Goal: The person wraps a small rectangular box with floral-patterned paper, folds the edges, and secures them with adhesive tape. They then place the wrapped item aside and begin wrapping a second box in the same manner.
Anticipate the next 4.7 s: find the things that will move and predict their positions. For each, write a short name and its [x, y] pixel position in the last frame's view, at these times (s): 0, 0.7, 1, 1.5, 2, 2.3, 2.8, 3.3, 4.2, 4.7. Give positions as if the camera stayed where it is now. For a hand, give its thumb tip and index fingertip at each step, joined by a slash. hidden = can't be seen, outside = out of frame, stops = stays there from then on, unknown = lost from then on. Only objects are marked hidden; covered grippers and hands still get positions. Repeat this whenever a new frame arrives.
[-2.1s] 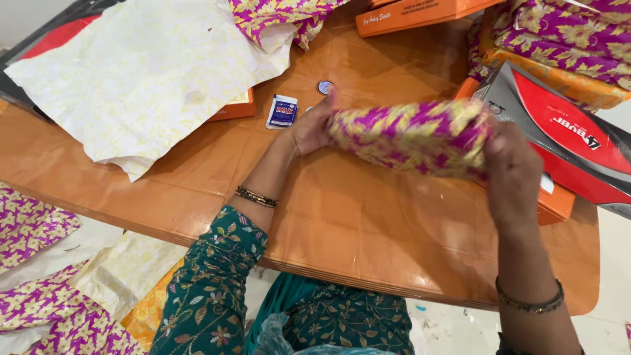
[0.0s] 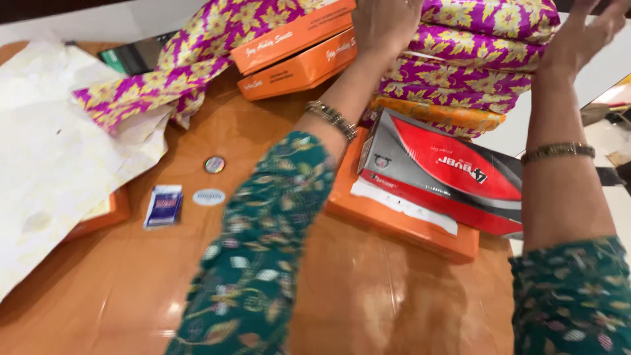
large floral wrapping sheet with white back: [54, 158] [54, 158] [34, 185] [88, 228] [218, 256] [222, 254] [232, 261] [231, 262] [222, 298] [226, 290]
narrow torn strip of floral paper: [128, 96] [128, 96] [128, 96] [172, 146] [293, 218] [301, 219] [285, 218] [293, 221] [413, 298] [390, 333]
right hand: outside [254, 221]/[245, 200] [248, 218]/[250, 203] [267, 218]/[261, 203] [381, 166]/[379, 149] [364, 225]/[365, 203] [315, 306]/[299, 261] [348, 253]/[346, 224] [394, 244]/[342, 211] [340, 311]/[309, 270]

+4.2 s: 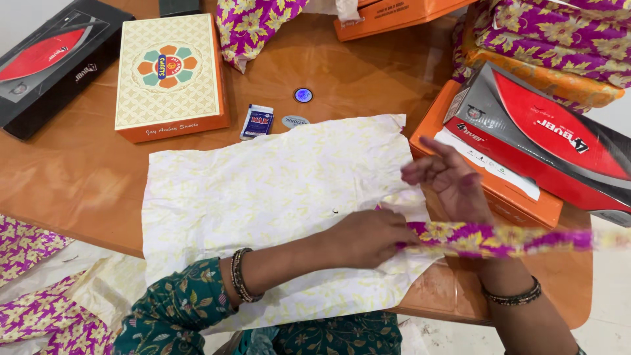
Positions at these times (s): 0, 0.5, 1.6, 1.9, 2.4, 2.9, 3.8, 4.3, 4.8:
large floral wrapping sheet with white back: [281, 217] [282, 214] [300, 190] [301, 188] [311, 209] stops
narrow torn strip of floral paper: [478, 240] [444, 270] [493, 244] [525, 274] [566, 316] hidden hidden hidden hidden
left hand: [403, 253]/[418, 238] [366, 217]/[371, 179] [373, 205]/[378, 166] [371, 204]/[377, 166] [374, 208]/[384, 170] [233, 47]/[237, 35] [241, 19]/[232, 11] [259, 15]/[249, 5] outside
right hand: [482, 175]/[424, 146] [400, 239]/[376, 199] [489, 230]/[490, 227] [531, 262]/[533, 254] [502, 255]/[516, 238] [274, 157]/[254, 121] [262, 149]/[250, 120] [257, 155]/[247, 124] [251, 147]/[240, 116]

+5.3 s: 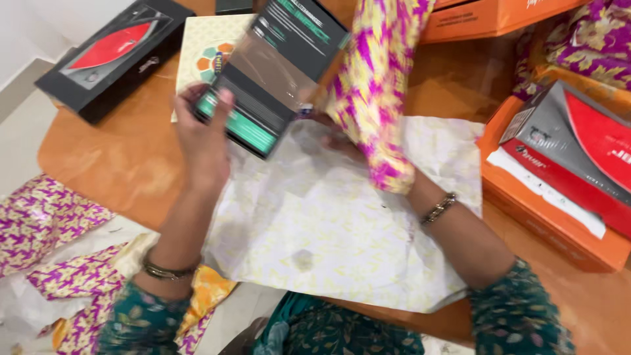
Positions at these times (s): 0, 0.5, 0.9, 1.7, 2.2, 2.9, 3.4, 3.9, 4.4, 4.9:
large floral wrapping sheet with white back: [340, 217] [340, 217] [340, 217] [340, 217] [340, 217] [340, 217] [340, 217] [344, 232] [382, 225] [375, 227]
wide loose piece of purple floral paper: [380, 79] [402, 93] [381, 95] [272, 73] [259, 84] stops
black and green Cashify box: [271, 74] [343, 155] [339, 184] [369, 143] [355, 234] [352, 231] [347, 231] [345, 233] [381, 258] hidden
left hand: [226, 93]/[202, 86] [323, 209]/[303, 183] [414, 154]/[453, 133] [287, 97]/[294, 97] [314, 274]/[312, 213] [331, 266]/[315, 223] [256, 242]/[234, 212] [221, 230]/[235, 218] [371, 228]/[373, 216] [351, 220]/[352, 206]
right hand: [322, 142]/[310, 122] [368, 160]/[362, 139] [366, 171]/[357, 157] [399, 170]/[401, 123] [383, 248]/[392, 259] [381, 240]/[371, 231] [376, 247]/[355, 230] [385, 255]/[354, 232] [396, 240]/[371, 226] [388, 234]/[404, 192]

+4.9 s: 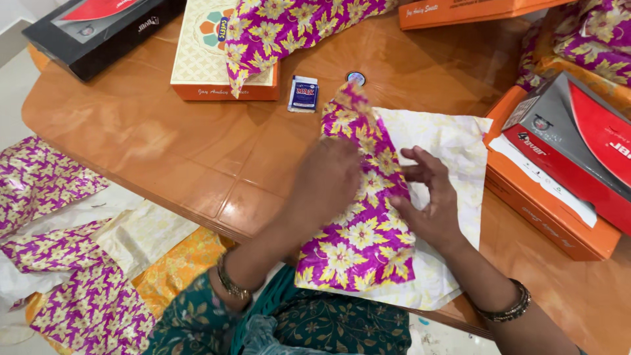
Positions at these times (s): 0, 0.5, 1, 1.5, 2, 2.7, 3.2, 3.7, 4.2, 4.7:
large floral wrapping sheet with white back: [380, 202] [380, 210] [385, 201] [390, 204] [388, 199] [390, 202] [381, 193] [386, 187] [389, 183] [392, 183]
small blue and white sachet: [304, 95] [304, 95] [304, 95] [302, 86] [320, 68] [373, 120] [396, 135] [387, 197] [366, 255] [376, 262]
left hand: [362, 177]/[366, 163] [359, 111]/[364, 105] [384, 227]/[391, 174] [403, 236]/[403, 214] [401, 235]/[400, 214] [401, 239]/[401, 216] [360, 278]/[377, 253] [356, 275]/[360, 267] [349, 289]/[356, 278] [347, 285]/[355, 276]
right hand: [399, 194]/[421, 153] [400, 191]/[415, 147] [410, 192]/[410, 149] [330, 96]/[311, 86] [331, 79]/[334, 68] [393, 127]/[377, 119] [412, 141]/[397, 130] [402, 208]/[381, 193] [387, 261]/[362, 244] [397, 268]/[370, 259]

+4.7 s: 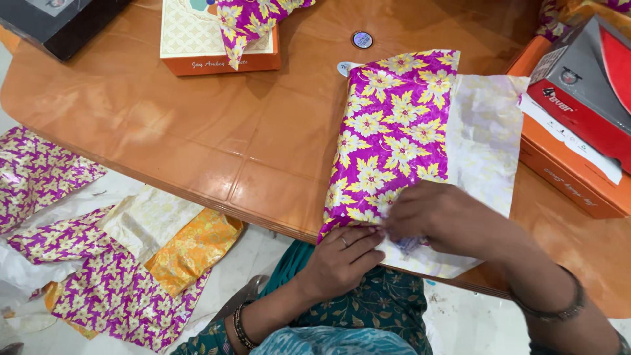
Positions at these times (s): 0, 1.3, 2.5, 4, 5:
large floral wrapping sheet with white back: [409, 153] [410, 163] [402, 165] [417, 167] [384, 157]
small blue and white sachet: [406, 240] [279, 134] stops
left hand: [370, 262]/[379, 252] [350, 157]/[355, 149] [352, 70]/[353, 65] [397, 231]/[419, 186] [379, 169]/[367, 166]
right hand: [422, 242]/[395, 235] [374, 179]/[372, 134] [382, 173]/[378, 156] [504, 173]/[542, 129] [356, 193]/[352, 159]

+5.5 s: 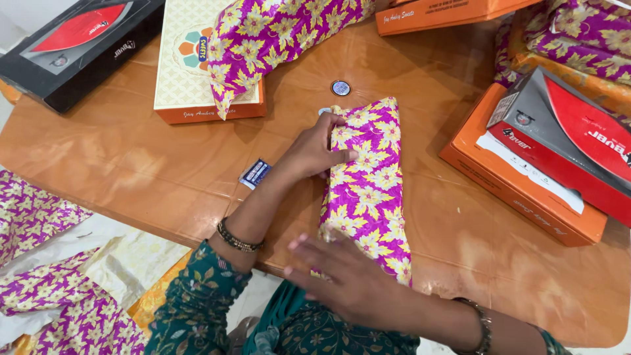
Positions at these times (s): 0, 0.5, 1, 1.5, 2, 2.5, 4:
large floral wrapping sheet with white back: [367, 192] [377, 209] [378, 219] [379, 220] [377, 222] stops
left hand: [355, 157]/[340, 125] [367, 160]/[360, 127] [374, 157]/[381, 132] [377, 155]/[383, 137] [374, 157]/[380, 138] [372, 157]/[378, 138] [375, 154]/[375, 130]
right hand: [314, 293]/[292, 265] [364, 221]/[369, 175] [361, 181]/[374, 147] [415, 131]/[430, 113] [402, 135]/[420, 115] [400, 134]/[411, 114] [389, 142]/[392, 127]

